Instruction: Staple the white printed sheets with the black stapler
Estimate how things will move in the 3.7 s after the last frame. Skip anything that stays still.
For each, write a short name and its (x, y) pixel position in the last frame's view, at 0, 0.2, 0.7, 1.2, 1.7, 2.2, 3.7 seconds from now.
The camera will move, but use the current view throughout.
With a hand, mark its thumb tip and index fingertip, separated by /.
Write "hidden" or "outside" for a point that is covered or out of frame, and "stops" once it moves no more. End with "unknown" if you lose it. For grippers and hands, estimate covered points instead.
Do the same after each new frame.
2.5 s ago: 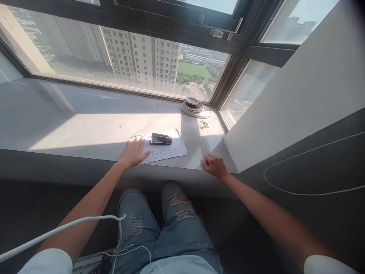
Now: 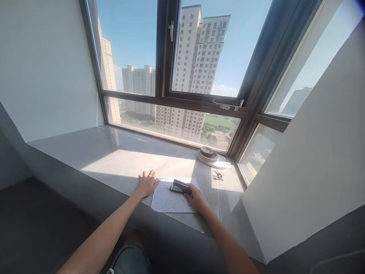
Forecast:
black stapler: (181, 187) (187, 192) (192, 194) (189, 190) (223, 196) (216, 199) (218, 204)
left hand: (159, 180)/(157, 172) (159, 178)/(157, 172) (167, 175)/(168, 170) (178, 192)/(178, 182) stops
right hand: (186, 193)/(185, 184) (193, 198)/(192, 190) (198, 205)/(198, 197) (197, 200)/(196, 190) (233, 208)/(233, 199) (230, 209)/(228, 205) (226, 213)/(226, 207)

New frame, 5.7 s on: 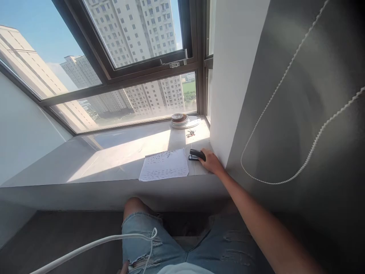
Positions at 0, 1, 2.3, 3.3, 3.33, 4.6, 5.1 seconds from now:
black stapler: (197, 155) (199, 156) (171, 157) stops
right hand: (199, 158)/(199, 154) (200, 158)/(200, 155) (173, 151)/(171, 154) (174, 159)/(163, 157) (174, 159)/(162, 157) (173, 157)/(171, 153) (164, 159)/(162, 161)

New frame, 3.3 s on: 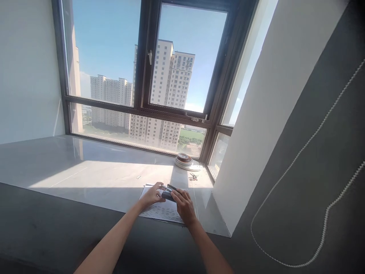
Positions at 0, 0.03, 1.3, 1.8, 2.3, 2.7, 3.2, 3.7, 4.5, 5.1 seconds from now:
black stapler: (171, 193) (171, 193) (175, 195) (174, 194) (177, 198) (177, 198) (175, 197) (175, 194) stops
left hand: (166, 200)/(164, 186) (166, 200)/(164, 186) (166, 193)/(161, 199) (166, 194)/(163, 201) (142, 180)/(143, 176) (139, 184)/(142, 184) (139, 180)/(145, 178) (157, 182)/(160, 180) (166, 189)/(167, 190) (167, 186)/(167, 186)
right hand: (178, 200)/(168, 193) (178, 200)/(167, 193) (177, 197)/(176, 191) (169, 197)/(164, 198) (191, 188)/(189, 189) (194, 189)/(191, 188) (184, 188)/(182, 188) (177, 197)/(176, 190) stops

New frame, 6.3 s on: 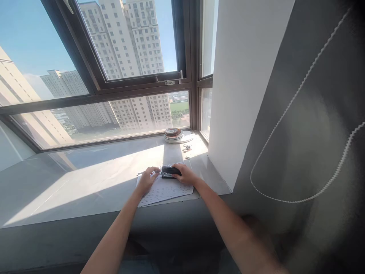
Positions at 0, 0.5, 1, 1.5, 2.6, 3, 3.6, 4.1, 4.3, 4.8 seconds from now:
black stapler: (171, 172) (171, 172) (170, 174) (170, 173) (174, 171) (189, 174) stops
left hand: (158, 172)/(161, 172) (159, 174)/(161, 175) (159, 175)/(161, 174) (158, 177)/(157, 171) (137, 180)/(138, 176) (128, 182)/(129, 177) stops
right hand: (173, 175)/(170, 169) (173, 175)/(170, 170) (173, 176)/(170, 171) (173, 176)/(170, 171) (172, 174)/(174, 170) (185, 172)/(186, 172) (183, 165)/(180, 164) (184, 166)/(182, 165) (182, 167)/(178, 163) (182, 167)/(178, 165)

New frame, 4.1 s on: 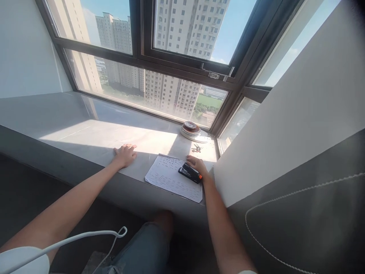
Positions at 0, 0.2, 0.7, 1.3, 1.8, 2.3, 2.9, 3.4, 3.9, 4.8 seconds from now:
black stapler: (190, 173) (190, 173) (190, 173) (190, 173) (190, 173) (190, 173) (188, 172) (180, 167) stops
left hand: (135, 152)/(136, 148) (135, 152)/(135, 148) (135, 152)/(135, 148) (134, 151)/(137, 148) (132, 149)/(136, 149) (134, 149)/(136, 148) (163, 157)/(167, 152) (153, 153)/(157, 148) (152, 160)/(155, 154) (153, 159)/(155, 154)
right hand: (187, 163)/(185, 161) (185, 163)/(183, 158) (185, 163)/(182, 159) (164, 158)/(162, 153) (185, 164)/(183, 156) (207, 165)/(201, 168) (186, 176)/(188, 171) (178, 174)/(181, 165) stops

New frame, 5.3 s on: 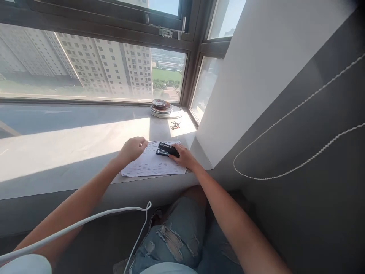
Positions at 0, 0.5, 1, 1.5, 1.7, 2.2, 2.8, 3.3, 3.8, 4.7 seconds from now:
black stapler: (168, 151) (173, 145) (172, 143) (168, 137) (174, 127) (183, 130) (183, 133) (183, 134) (182, 136) (185, 137)
left hand: (148, 142)/(145, 147) (164, 139)/(157, 143) (163, 136)/(162, 139) (160, 133)/(161, 135) (159, 132)/(161, 134) (162, 133)/(159, 135) (170, 145)/(176, 139) (170, 149)/(178, 140) stops
right hand: (170, 156)/(170, 149) (171, 145)/(173, 144) (164, 133)/(175, 132) (166, 135)/(167, 134) (173, 125)/(171, 124) (176, 126)/(179, 128) (177, 120)/(182, 129) (176, 123)/(181, 130) (173, 125)/(179, 132) (172, 125)/(177, 132)

